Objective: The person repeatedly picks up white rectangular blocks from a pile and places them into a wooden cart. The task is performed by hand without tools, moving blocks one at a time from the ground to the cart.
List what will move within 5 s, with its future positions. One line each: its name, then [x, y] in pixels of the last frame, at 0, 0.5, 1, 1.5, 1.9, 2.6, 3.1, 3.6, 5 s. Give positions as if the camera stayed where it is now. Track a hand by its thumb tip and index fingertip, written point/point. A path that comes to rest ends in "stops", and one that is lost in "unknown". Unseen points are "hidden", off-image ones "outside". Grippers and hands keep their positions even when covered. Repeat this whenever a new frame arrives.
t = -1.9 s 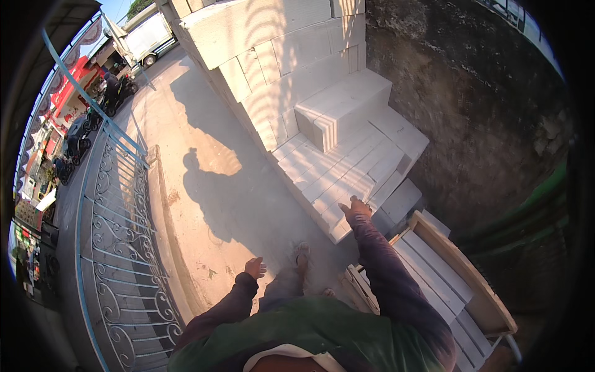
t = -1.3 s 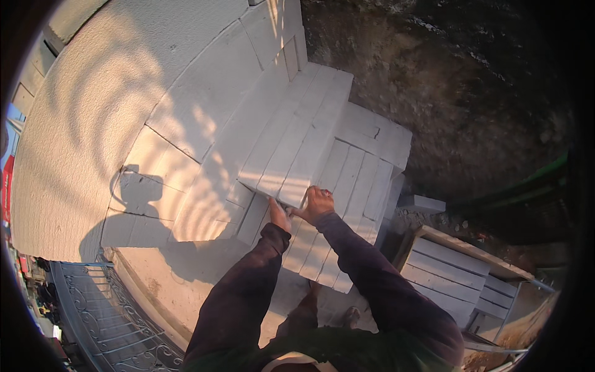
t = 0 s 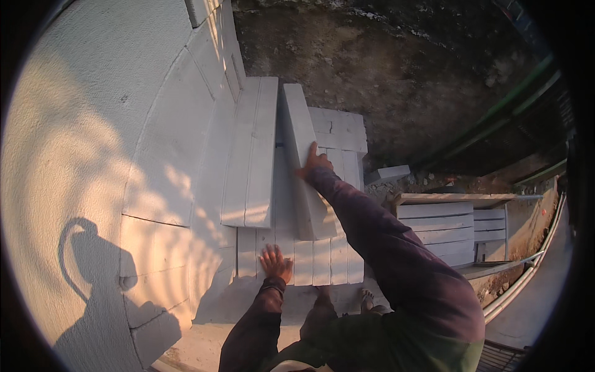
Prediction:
white rectangular block: [305, 163] [363, 253] [447, 303] [499, 312] [531, 293] [530, 241] [506, 242] [486, 246] [468, 247]
left hand: [291, 261]/[276, 246] [309, 246]/[323, 251] [417, 294]/[423, 290] [492, 302]/[490, 305] [516, 285]/[513, 283] [501, 255]/[497, 251] stops
right hand: [296, 173]/[316, 143] [373, 266]/[378, 228] [444, 331]/[460, 303] [498, 333]/[512, 316] [534, 306]/[545, 289] [540, 247]/[536, 237] [516, 247]/[512, 240] [496, 252]/[495, 243] [504, 235]/[500, 241]

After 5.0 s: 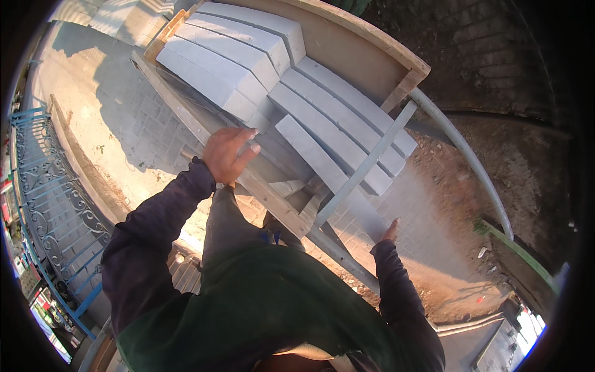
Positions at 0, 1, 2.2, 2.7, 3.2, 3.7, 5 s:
white rectangular block: [333, 175] [327, 157] stops
white rectangular block: outside outside outside outside outside outside [66, 131]
left hand: [256, 148]/[255, 132] [245, 163]/[247, 127] [92, 89]/[104, 93] [101, 6]/[113, 8] outside outside [131, 50]/[140, 56]
right hand: [397, 217]/[388, 225] [402, 186]/[397, 182] [113, 36]/[123, 39] [122, 28]/[129, 35] [119, 15]/[128, 18] outside [70, 142]/[78, 144]

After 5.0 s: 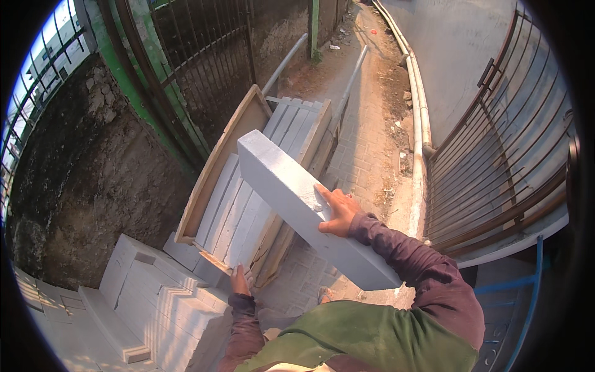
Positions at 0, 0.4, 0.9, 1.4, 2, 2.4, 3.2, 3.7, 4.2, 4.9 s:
white rectangular block: [311, 209] [415, 187] [417, 132] [361, 45] [341, 79] [337, 100] [326, 126] [322, 132] [310, 142] [305, 143]
left hand: [238, 263]/[244, 265] [296, 176]/[285, 177] [306, 130]/[297, 135] [306, 120]/[300, 128] stops
right hand: [323, 227]/[320, 185] [425, 199]/[426, 171] [435, 145]/[428, 127] [387, 39]/[367, 28] [348, 67]/[336, 76] [346, 90]/[333, 97] [341, 111]/[325, 114] [329, 94]/[337, 101] [317, 110]/[325, 121] [296, 132]/[291, 130]

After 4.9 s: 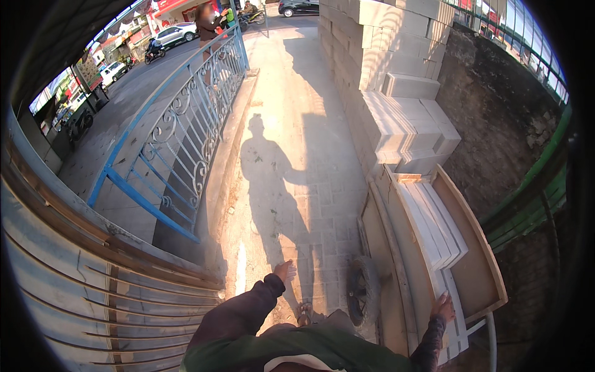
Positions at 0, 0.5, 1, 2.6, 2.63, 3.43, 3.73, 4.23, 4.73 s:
white rectangular block: [421, 320] [432, 303] stops
larger broken white block piece: hidden [387, 157] [387, 157] [392, 156] [391, 156] [388, 150] [384, 148] [396, 163] [422, 204]
smaller broken white block piece: hidden [416, 153] [416, 153] [429, 140] [430, 140] [426, 145] [425, 149] [439, 197] [442, 255]
left hand: [291, 261]/[293, 266] [316, 189]/[319, 202] [347, 150]/[346, 164] [373, 151]/[379, 156] [372, 151]/[379, 156] [371, 143]/[374, 149] [366, 137]/[368, 145] [381, 140]/[382, 147] [422, 176]/[416, 180]
right hand: [445, 294]/[448, 298] [443, 303]/[445, 311] [423, 204]/[429, 209] [422, 134]/[434, 144] [422, 134]/[433, 144] [421, 142]/[433, 152] [418, 145]/[432, 156] [437, 188]/[443, 210] [440, 244]/[435, 267]

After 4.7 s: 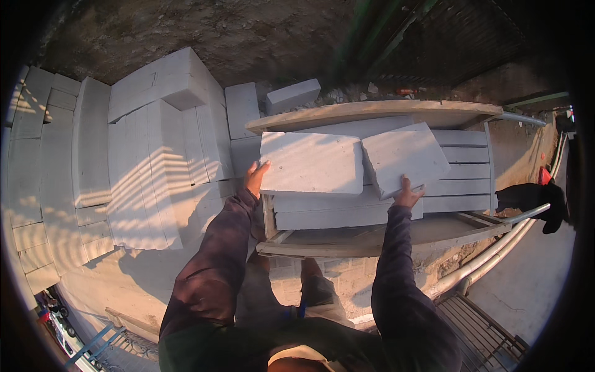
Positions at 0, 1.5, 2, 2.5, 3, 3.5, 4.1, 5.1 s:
larger broken white block piece: [311, 164] [313, 174] [309, 164] [319, 155] [314, 152] stops
smaller broken white block piece: [405, 160] [394, 161] [404, 165] [406, 173] [402, 156] [400, 142] [398, 137] [398, 137]
left hand: [268, 164]/[261, 162] [289, 192]/[302, 202] [317, 186]/[318, 186] [345, 177]/[347, 193] [348, 169]/[356, 180] [335, 176]/[341, 183] [191, 256]/[207, 253] [197, 239]/[203, 232]
right hand: [404, 175]/[421, 180] [389, 139]/[397, 133] [347, 148]/[354, 141] [435, 181]/[443, 188] [436, 170]/[434, 172] [428, 152]/[436, 153] [390, 156]/[390, 163] [170, 188]/[186, 156]

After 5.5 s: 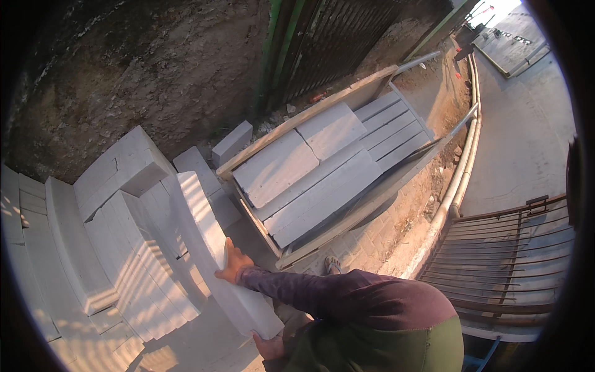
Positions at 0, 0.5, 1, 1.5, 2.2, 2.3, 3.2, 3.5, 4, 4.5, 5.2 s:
white rectangular block: [218, 256] [394, 196] [482, 167] [486, 121] [446, 106] [445, 106] [411, 105] [405, 105] [377, 112] [357, 112] [428, 142]
left hand: [255, 328]/[258, 318] [313, 274]/[306, 271] [391, 193]/[375, 187] [390, 181]/[375, 181] [458, 124]/[452, 116] [458, 125]/[453, 112] [428, 119]/[422, 106] [427, 115]/[420, 104] [448, 129]/[440, 124] [454, 144]/[444, 139] [396, 269]/[384, 271]
right hand: [219, 272]/[234, 237] [413, 204]/[414, 161] [490, 161]/[491, 138] [493, 117]/[487, 100] [450, 95]/[438, 93] [444, 93]/[434, 95] [407, 83]/[401, 82] [434, 88]/[425, 93] [406, 83]/[396, 89] [397, 83]/[394, 87] [399, 197]/[395, 195]

